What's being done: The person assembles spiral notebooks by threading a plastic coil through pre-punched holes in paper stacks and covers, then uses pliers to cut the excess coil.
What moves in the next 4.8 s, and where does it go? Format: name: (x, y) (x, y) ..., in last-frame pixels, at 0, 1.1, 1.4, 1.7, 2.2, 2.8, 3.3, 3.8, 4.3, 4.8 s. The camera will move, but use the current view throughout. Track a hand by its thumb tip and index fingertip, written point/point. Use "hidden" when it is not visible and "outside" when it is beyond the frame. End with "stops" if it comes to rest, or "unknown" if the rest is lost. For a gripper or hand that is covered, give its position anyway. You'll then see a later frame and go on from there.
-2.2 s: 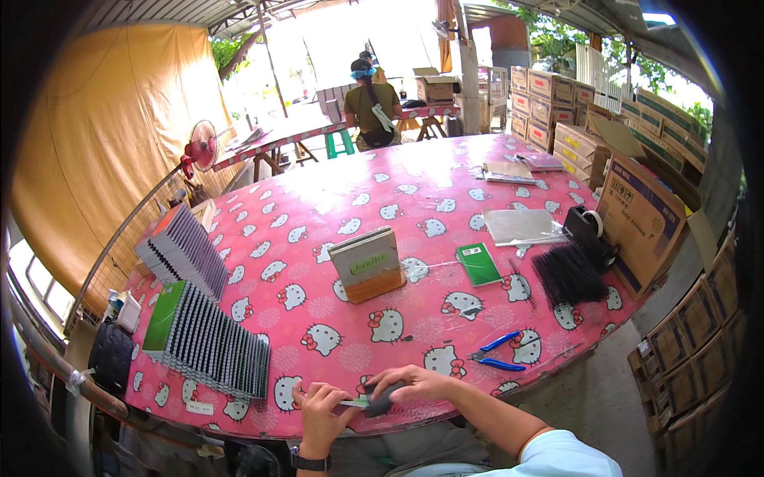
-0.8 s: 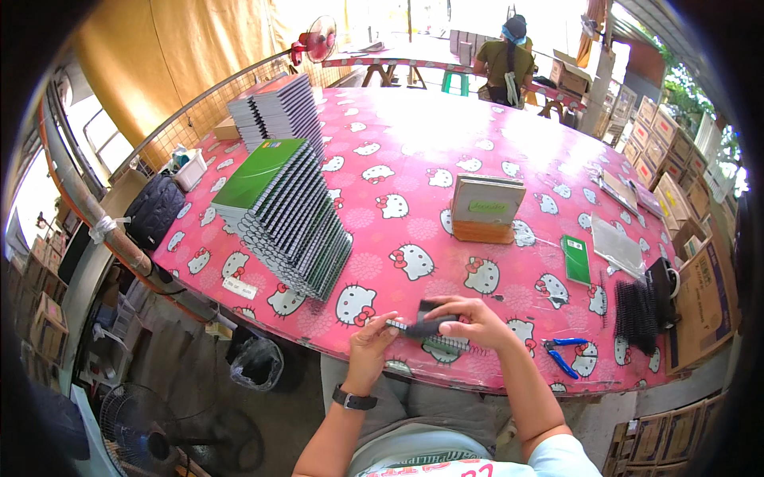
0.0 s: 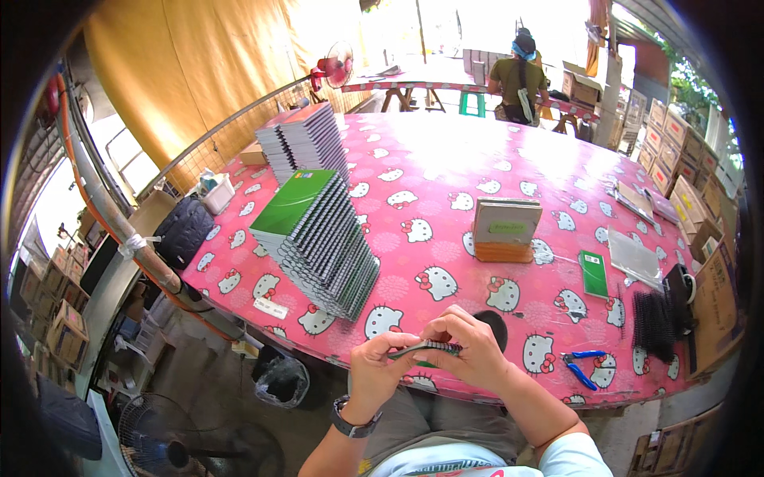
green spiral notebook: (424, 352) (360, 307) (276, 171) (299, 206) (303, 205) (289, 209) (293, 201) (264, 210) (315, 193) (350, 185)
stack of green spiral notebooks: (322, 250) (322, 250) (322, 250) (322, 250) (322, 250) (322, 250) (322, 250) (313, 250) (351, 243) (369, 238)
left hand: (421, 353)/(415, 338) (343, 297)/(323, 266) (250, 194)/(239, 183) (263, 205)/(266, 196) (245, 203)/(260, 198) (238, 215)/(257, 204) (291, 286)/(299, 279) (314, 317)/(302, 307) (342, 308)/(335, 292) (354, 306)/(345, 290)
right hand: (421, 355)/(427, 334) (350, 302)/(348, 261) (336, 154)/(341, 139) (317, 158)/(319, 161) (323, 157)/(323, 167) (321, 162)/(325, 178) (383, 257)/(378, 247) (374, 286)/(368, 270) (396, 280)/(398, 266) (441, 294)/(447, 258)

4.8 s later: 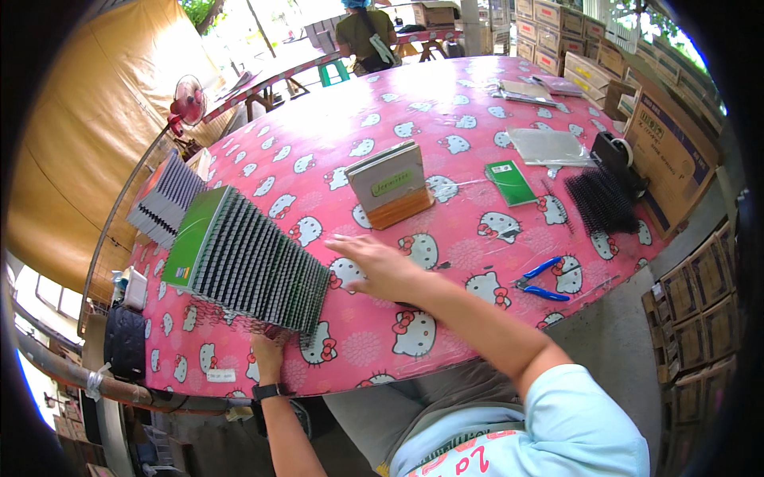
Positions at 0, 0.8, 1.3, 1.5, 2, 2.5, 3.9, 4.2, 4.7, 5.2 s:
black curved hand tool: (429, 288) (429, 288) (429, 288) (429, 288) (429, 288) (429, 288) (429, 288) (429, 288) (429, 288) (427, 255)
blue-handled cutting pliers: (538, 280) (480, 280) (396, 291) (388, 300) (358, 335) (361, 322) (363, 322) (362, 323) (361, 323) (358, 335)
left hand: (288, 333)/(272, 322) (279, 341)/(263, 332) (313, 368)/(301, 359) (375, 339)/(361, 324) (353, 330)/(361, 332) (352, 322)/(359, 326) (354, 323)/(362, 325) (353, 325)/(359, 325) (355, 324)/(361, 326) (345, 338)/(352, 337)
right hand: (353, 285)/(340, 247) (487, 282)/(466, 282) (386, 307)/(383, 289) (384, 305)/(374, 307) (443, 253)/(445, 248) (519, 186)/(529, 181) (530, 163)/(527, 164) (503, 177)/(501, 167) (498, 179)/(513, 157) (435, 272)/(421, 241)

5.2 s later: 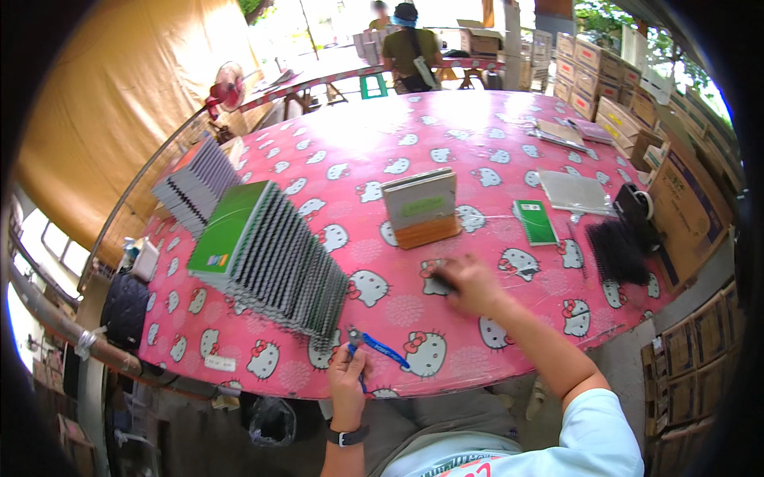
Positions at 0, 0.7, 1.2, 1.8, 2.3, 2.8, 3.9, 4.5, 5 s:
black curved hand tool: (444, 281) (478, 245) stops
blue-handled cutting pliers: (368, 347) (366, 341) (371, 343) (371, 343) (371, 343) (371, 343) (371, 343) (390, 328) (373, 330)
wooden stand with gray labeled boards: (421, 209) (421, 209) (454, 241) (198, 376) (155, 335) (136, 332) stops
left hand: (355, 349)/(362, 349) (360, 345)/(351, 335) (399, 359)/(347, 327) (198, 381)/(176, 383) (167, 339)/(148, 351) (180, 336)/(165, 342) (213, 359)/(194, 356) (363, 365)/(360, 351) (376, 361)/(362, 345)
right hand: (449, 298)/(441, 267) (435, 197)/(435, 169) (470, 215)/(464, 189) (425, 319)/(420, 304) (440, 320)/(441, 312) (432, 323)/(435, 312) (409, 341)/(414, 321) (416, 325)/(390, 324) (388, 347)/(383, 312)

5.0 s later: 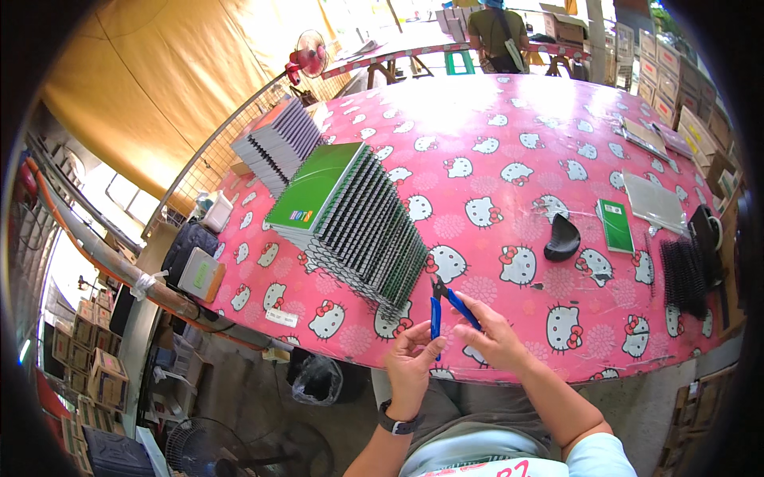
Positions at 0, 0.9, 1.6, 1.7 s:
blue-handled cutting pliers: (446, 308) (368, 236) stops
left hand: (442, 340)/(432, 321) (309, 247)/(305, 237) (302, 248)/(309, 243) (302, 248)/(308, 242)
right hand: (457, 327)/(459, 291) (387, 257)/(387, 221) (384, 251)/(396, 225) (385, 251)/(396, 224)

